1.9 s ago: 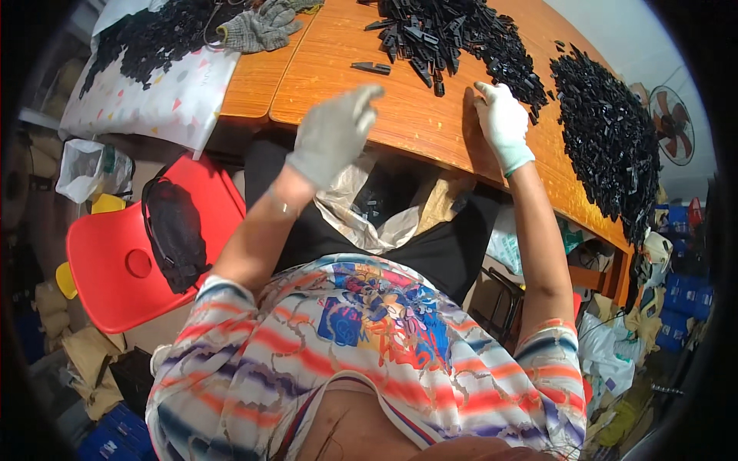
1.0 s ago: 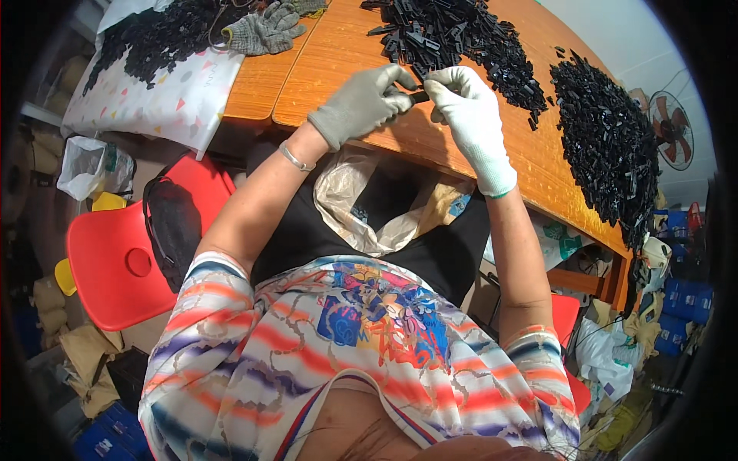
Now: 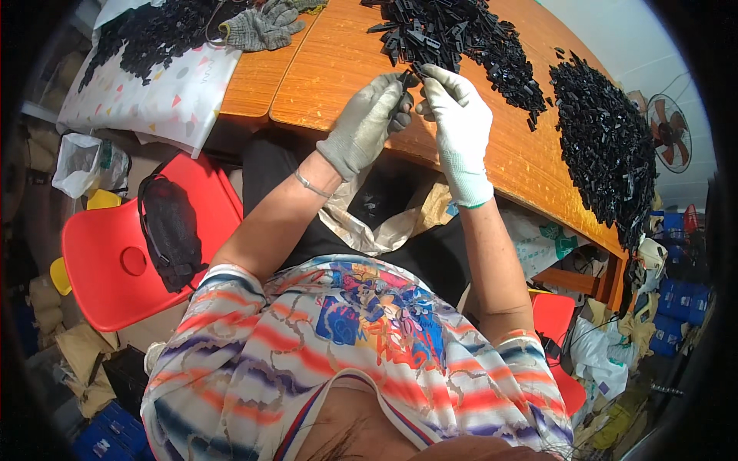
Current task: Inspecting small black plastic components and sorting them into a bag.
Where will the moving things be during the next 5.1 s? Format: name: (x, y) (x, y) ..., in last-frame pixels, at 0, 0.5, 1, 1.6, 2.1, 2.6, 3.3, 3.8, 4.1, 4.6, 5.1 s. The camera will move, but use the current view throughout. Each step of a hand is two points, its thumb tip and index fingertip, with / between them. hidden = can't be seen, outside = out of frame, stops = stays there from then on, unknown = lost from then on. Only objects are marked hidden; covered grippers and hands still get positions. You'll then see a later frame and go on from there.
long black plastic piece: (404, 81) (407, 86) (409, 91) (411, 90) (423, 116) hidden hidden hidden hidden hidden hidden
small black plastic clip: (417, 71) (414, 80) (412, 88) (415, 86) hidden hidden hidden hidden hidden hidden hidden
long black plastic piece: hidden hidden hidden hidden hidden hidden hidden (422, 82) (410, 82) (418, 87) (422, 99)
small black plastic clip: hidden hidden hidden hidden hidden hidden hidden (481, 116) (448, 114) (432, 93) (431, 96)
left hand: (395, 86)/(409, 87) (403, 91)/(411, 91) (401, 98)/(405, 102) (409, 83)/(415, 94) (416, 113)/(422, 107) (376, 180)/(389, 160) (416, 72)/(426, 68) (412, 78)/(409, 72) (410, 72)/(408, 66) (412, 85)/(424, 83) (418, 94)/(430, 98)
right hand: (431, 81)/(429, 71) (422, 85)/(421, 78) (410, 97)/(415, 90) (417, 90)/(417, 87) (438, 112)/(424, 115) (469, 145)/(461, 147) (524, 125)/(527, 124) (482, 118)/(480, 121) (460, 112)/(448, 110) (440, 102)/(433, 90) (441, 97)/(439, 93)

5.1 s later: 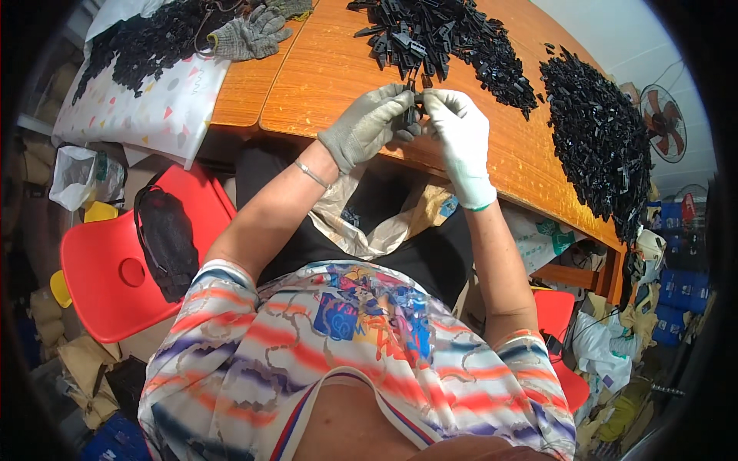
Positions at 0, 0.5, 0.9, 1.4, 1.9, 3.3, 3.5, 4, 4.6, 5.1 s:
small black plastic clip: hidden hidden hidden hidden hidden hidden hidden hidden (449, 86) (427, 84)
left hand: (406, 97)/(418, 100) (403, 98)/(415, 102) (407, 103)/(417, 106) (409, 103)/(415, 109) (411, 103)/(416, 112) (378, 176)/(385, 156) (406, 131)/(409, 115) (437, 98)/(423, 86) (417, 85)/(424, 89) (416, 90)/(422, 95)
right hand: (429, 99)/(428, 95) (422, 111)/(424, 100) (432, 96)/(426, 91) (427, 96)/(423, 91) (415, 108)/(424, 106) (465, 140)/(461, 148) (499, 115)/(497, 113) (492, 99)/(504, 105) (456, 97)/(449, 86) (433, 84)/(429, 77)

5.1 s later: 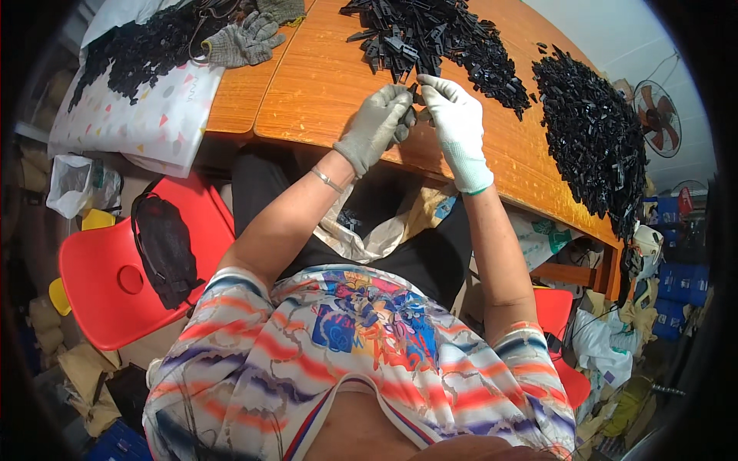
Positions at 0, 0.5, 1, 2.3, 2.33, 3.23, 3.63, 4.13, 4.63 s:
long black plastic piece: (412, 93) (416, 95) (417, 102) (424, 126) (420, 133) hidden hidden hidden hidden
small black plastic clip: hidden hidden hidden hidden hidden hidden hidden (461, 89) (462, 104)
left hand: (408, 94)/(415, 99) (410, 96)/(416, 100) (413, 99)/(417, 106) (407, 135)/(418, 134) (404, 143)/(415, 140) (373, 60)/(382, 41) (366, 85)/(374, 73) (368, 75)/(364, 64) (361, 71)/(363, 63)
right hand: (425, 87)/(421, 81) (425, 90)/(421, 83) (420, 103)/(425, 99) (417, 137)/(412, 147) (412, 145)/(409, 155) (476, 99)/(473, 84) (473, 101)/(471, 93) (458, 89)/(470, 92) (460, 105)/(465, 101)

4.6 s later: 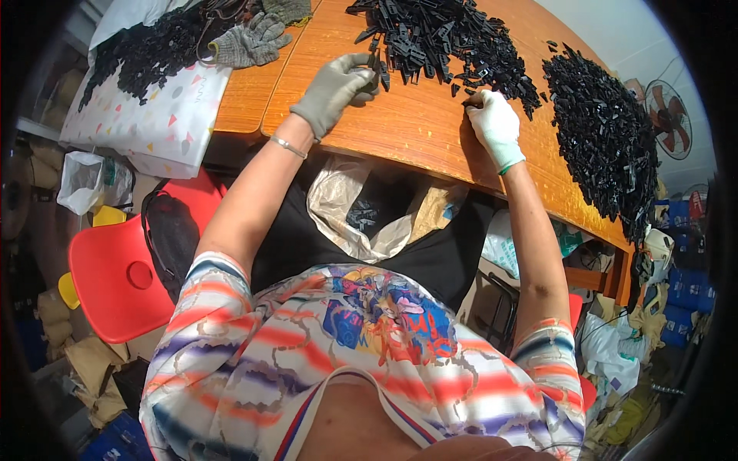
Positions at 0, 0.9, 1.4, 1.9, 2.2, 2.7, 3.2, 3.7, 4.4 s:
long black plastic piece: (374, 62) (397, 89) (402, 89) (402, 103) (408, 97) (412, 128) hidden hidden hidden
small black plastic clip: (470, 103) (408, 81) (407, 84) (407, 102) (413, 96) hidden hidden hidden hidden
small black plastic clip: hidden hidden hidden (453, 90) (453, 90) (453, 90) (453, 90) (452, 90) (430, 86)
left hand: (367, 70)/(369, 62) (388, 90)/(405, 91) (397, 95)/(405, 93) (399, 100)/(405, 107) (404, 91)/(410, 100) (401, 131)/(408, 115) (378, 181)/(392, 168) (379, 83)/(388, 75) (392, 82)/(391, 75)
right hand: (469, 104)/(474, 100) (415, 89)/(413, 81) (412, 89)/(413, 80) (405, 105)/(415, 104) (410, 100)/(417, 97) (423, 128)/(409, 131) (400, 164)/(395, 173) (466, 87)/(455, 80) (432, 89)/(432, 83)

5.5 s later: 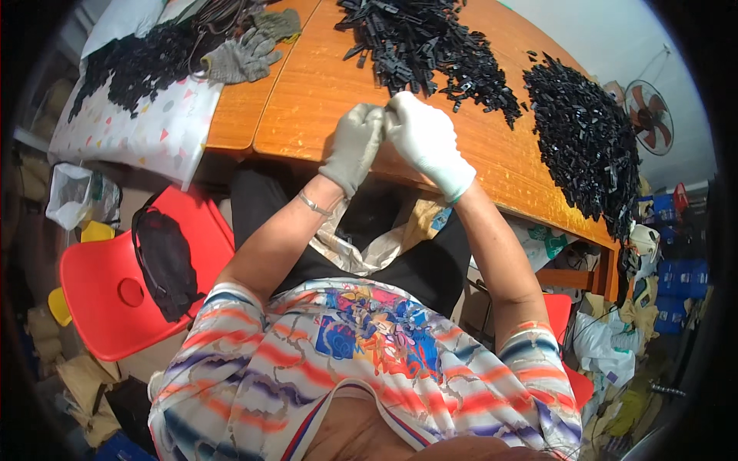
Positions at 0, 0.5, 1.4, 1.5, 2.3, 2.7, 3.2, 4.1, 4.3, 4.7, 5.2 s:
long black plastic piece: (385, 109) (397, 98) hidden hidden hidden hidden hidden hidden hidden hidden hidden
long black plastic piece: hidden hidden hidden hidden (402, 85) (410, 91) (415, 98) (423, 114) (425, 113) (425, 115) (426, 120)
small black plastic clip: hidden hidden hidden hidden (445, 119) (440, 94) (424, 106) (435, 110) (436, 106) (432, 109) (433, 113)
left hand: (379, 106)/(385, 113) (392, 99)/(396, 111) (366, 180)/(377, 161) (368, 150)/(378, 131) (396, 86)/(397, 77) (403, 97)/(402, 84) (415, 100)/(415, 91) (413, 117)/(432, 119) (417, 118)/(431, 119) (419, 118)/(427, 120) (419, 121)/(425, 124)
right hand: (388, 113)/(395, 109) (402, 106)/(403, 102) (440, 153)/(436, 154) (449, 133)/(446, 136) (449, 121)/(444, 125) (440, 102)/(440, 98) (431, 106)/(430, 101) (447, 106)/(449, 98) (444, 109)/(446, 101) (437, 114)/(442, 106) (438, 119)/(443, 112)

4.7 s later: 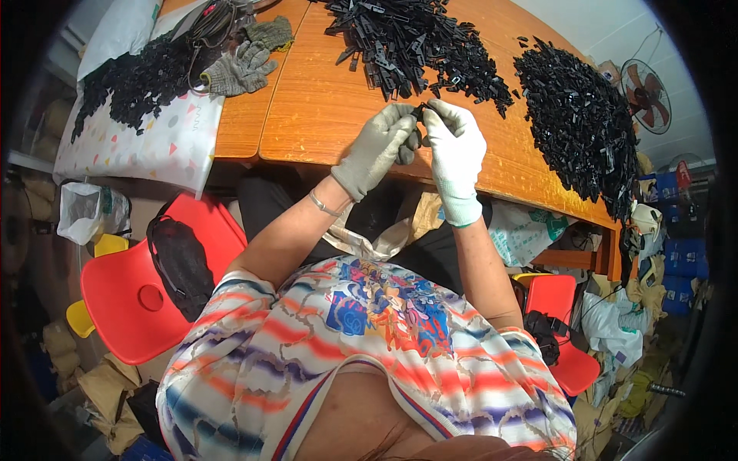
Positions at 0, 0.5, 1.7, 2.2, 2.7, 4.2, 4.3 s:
long black plastic piece: (417, 114) (418, 118) (409, 120) (417, 112) (406, 158) hidden hidden
small black plastic clip: (423, 107) (425, 111) (413, 119) hidden hidden hidden hidden
left hand: (411, 117)/(420, 118) (412, 120)/(418, 121) (402, 121)/(406, 123) (411, 113)/(415, 117) (399, 164)/(407, 154) (368, 94)/(361, 87) (370, 98)/(362, 91)
right hand: (429, 112)/(434, 104) (429, 117)/(435, 109) (410, 124)/(416, 120) (423, 111)/(424, 111) (407, 161)/(399, 162) (441, 131)/(438, 135) (439, 131)/(436, 135)

